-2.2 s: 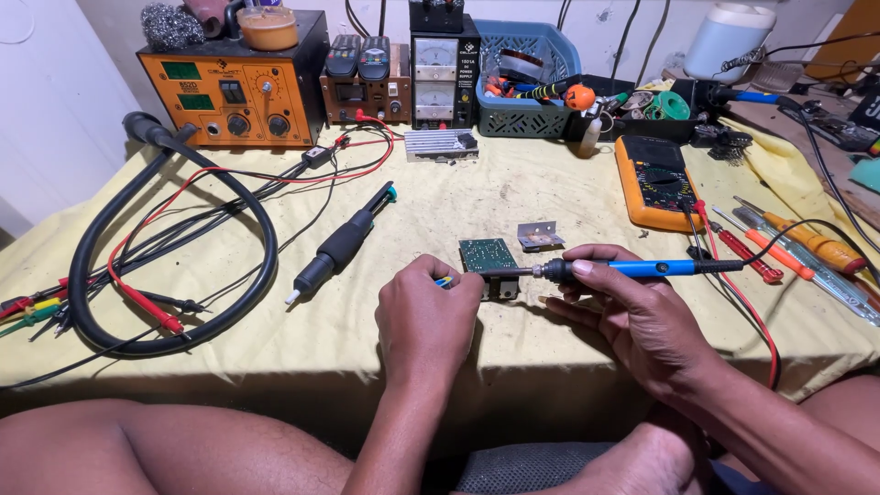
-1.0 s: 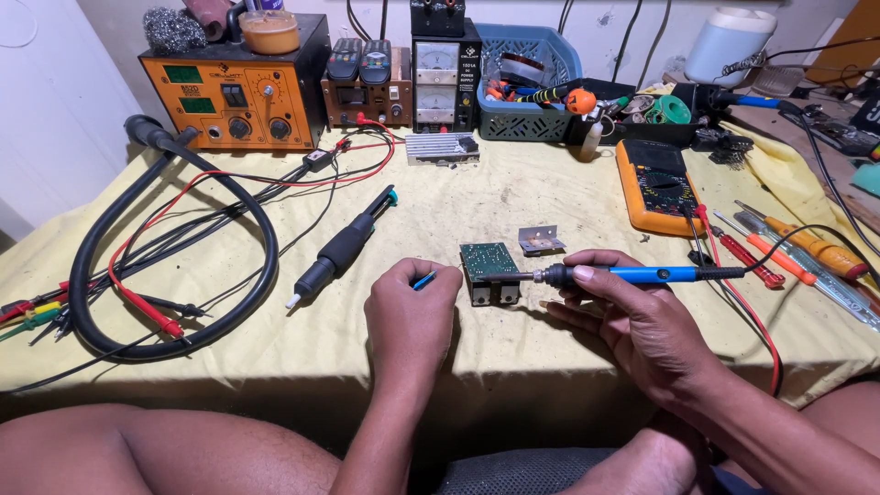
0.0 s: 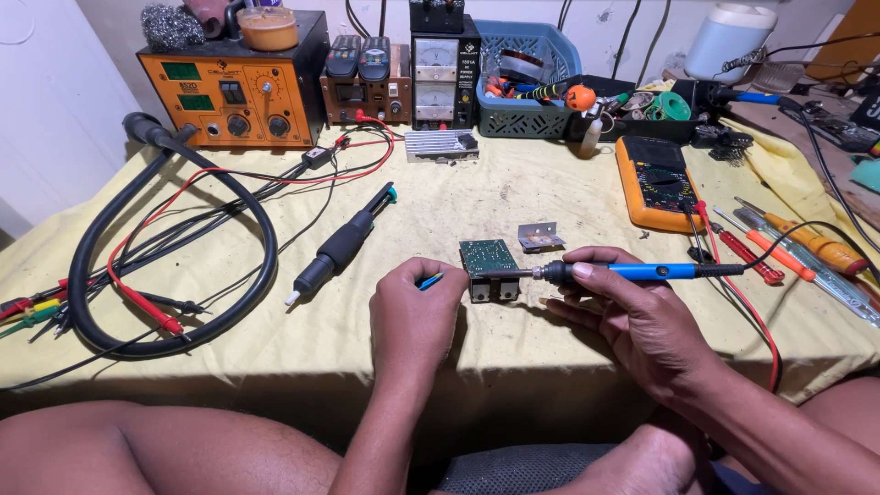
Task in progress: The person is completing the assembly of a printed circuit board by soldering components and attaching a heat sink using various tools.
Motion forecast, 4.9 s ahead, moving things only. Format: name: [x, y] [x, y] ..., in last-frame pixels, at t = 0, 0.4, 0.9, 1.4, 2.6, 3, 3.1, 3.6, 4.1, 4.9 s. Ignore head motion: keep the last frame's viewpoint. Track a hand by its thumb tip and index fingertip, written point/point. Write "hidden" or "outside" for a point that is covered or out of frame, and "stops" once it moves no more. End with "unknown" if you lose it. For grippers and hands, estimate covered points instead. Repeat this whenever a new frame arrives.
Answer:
blue soldering iron: [615, 272] [617, 272] [628, 270] [624, 271] [635, 266] [636, 265] [635, 266] [633, 266] [628, 269] [627, 273]
blue and yellow solder spool: [428, 282] [414, 281] [439, 285] [447, 285] [413, 281] [398, 294] [398, 294] [410, 281] [431, 282] [439, 281]
left hand: [458, 282]/[463, 281] [443, 277]/[448, 275] [462, 289]/[469, 290] [463, 292]/[467, 297] [430, 279]/[419, 261] [456, 285]/[451, 258] [461, 292]/[455, 265] [426, 283]/[414, 270] [457, 287]/[459, 298] [466, 288]/[467, 299]
right hand: [572, 272]/[562, 258] [574, 271]/[562, 257] [590, 263]/[580, 251] [585, 268]/[575, 255] [605, 255]/[591, 245] [608, 255]/[593, 246] [609, 254]/[593, 245] [605, 253]/[589, 242] [596, 262]/[583, 249] [592, 273]/[580, 254]

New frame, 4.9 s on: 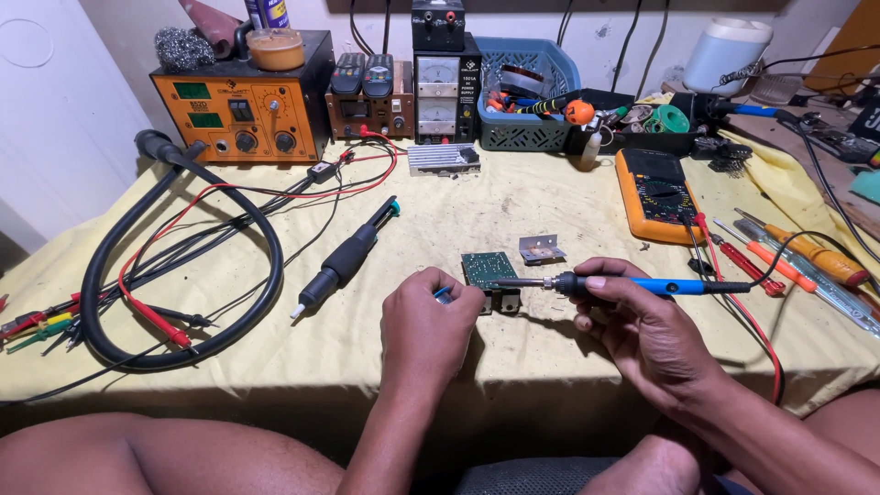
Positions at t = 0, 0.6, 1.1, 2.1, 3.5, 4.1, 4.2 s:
blue and yellow solder spool: [440, 294] [439, 294] [441, 296] [444, 293] [419, 289] [411, 285] [430, 288]
left hand: [466, 301]/[468, 312] [466, 301]/[467, 311] [465, 302]/[466, 316] [466, 297]/[462, 313] [453, 286]/[457, 285] [439, 278]/[440, 276] [431, 269]/[444, 271]

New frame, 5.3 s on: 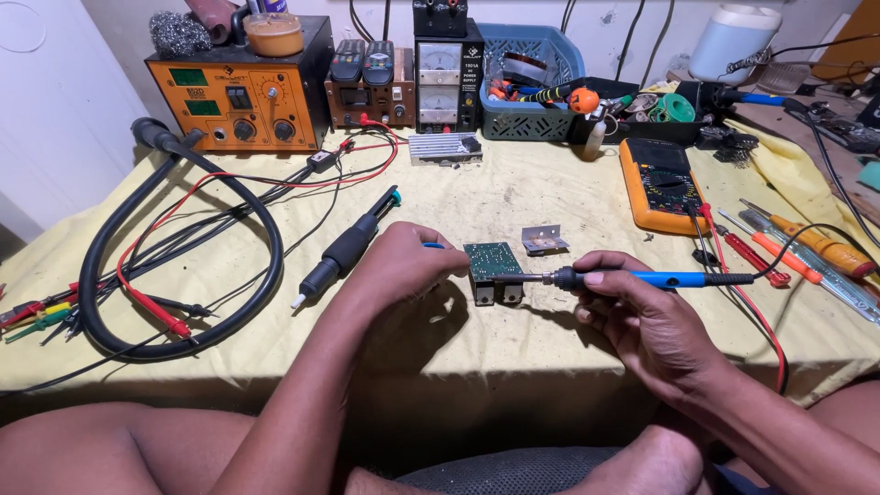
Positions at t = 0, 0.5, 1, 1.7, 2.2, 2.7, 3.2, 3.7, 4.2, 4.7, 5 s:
blue and yellow solder spool: [432, 247] [438, 246] [438, 249] [419, 229] [412, 240] [405, 251] [412, 255] [450, 265] stops
left hand: [467, 271]/[458, 276] [470, 274]/[462, 278] [471, 277]/[464, 281] [456, 243]/[452, 245] [439, 251]/[435, 255] [447, 264]/[445, 269] [456, 268]/[453, 274] [473, 284]/[474, 289] [469, 287]/[473, 290] stops

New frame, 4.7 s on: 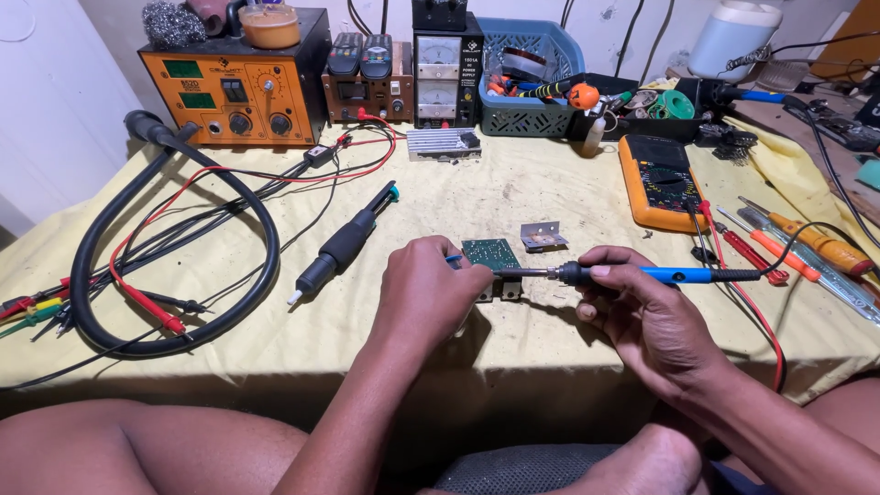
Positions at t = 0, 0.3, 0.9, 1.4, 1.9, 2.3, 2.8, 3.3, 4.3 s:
blue soldering iron: [630, 275] [630, 275] [630, 275] [630, 274] [630, 273] [631, 273] [631, 272] [632, 272] [827, 77]
blue and yellow solder spool: [451, 260] [451, 260] [454, 258] [458, 259] [410, 252] [413, 269] [414, 273] [414, 274] [402, 280]
left hand: [464, 282]/[469, 285] [463, 282]/[469, 284] [464, 280]/[470, 285] [467, 279]/[472, 285] [425, 259]/[422, 256] [425, 277]/[419, 260] [428, 280]/[426, 267] [428, 280]/[426, 260] [482, 302]/[454, 252]
right hand: [594, 275]/[583, 256] [594, 275]/[581, 256] [593, 274]/[582, 255] [594, 273]/[583, 256] [594, 274]/[584, 256] [595, 274]/[584, 256] [596, 272]/[585, 256] [595, 271]/[584, 255] [823, 60]/[791, 64]

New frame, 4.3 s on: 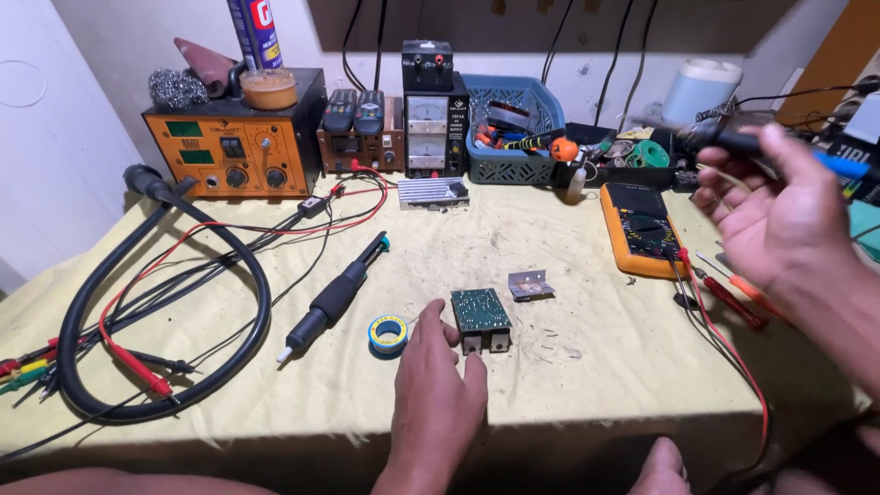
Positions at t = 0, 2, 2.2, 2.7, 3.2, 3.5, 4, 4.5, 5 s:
blue soldering iron: [773, 150] hidden [737, 120] stops
green circuit board: [480, 315] [487, 304] [488, 305] [509, 294] [498, 332] [500, 334] [498, 327] [502, 332] [500, 336]
metal heat sink bracket: [531, 285] [531, 285] [531, 285] [531, 285] [531, 285] [531, 285] [534, 273] [511, 303] [512, 310]
left hand: [470, 355]/[443, 304] [477, 333]/[457, 301] [482, 323]/[463, 305] [496, 286]/[488, 296] [493, 334]/[475, 315] [500, 340]/[473, 310] [498, 346]/[482, 306] [498, 347]/[486, 314] [499, 347]/[487, 317]

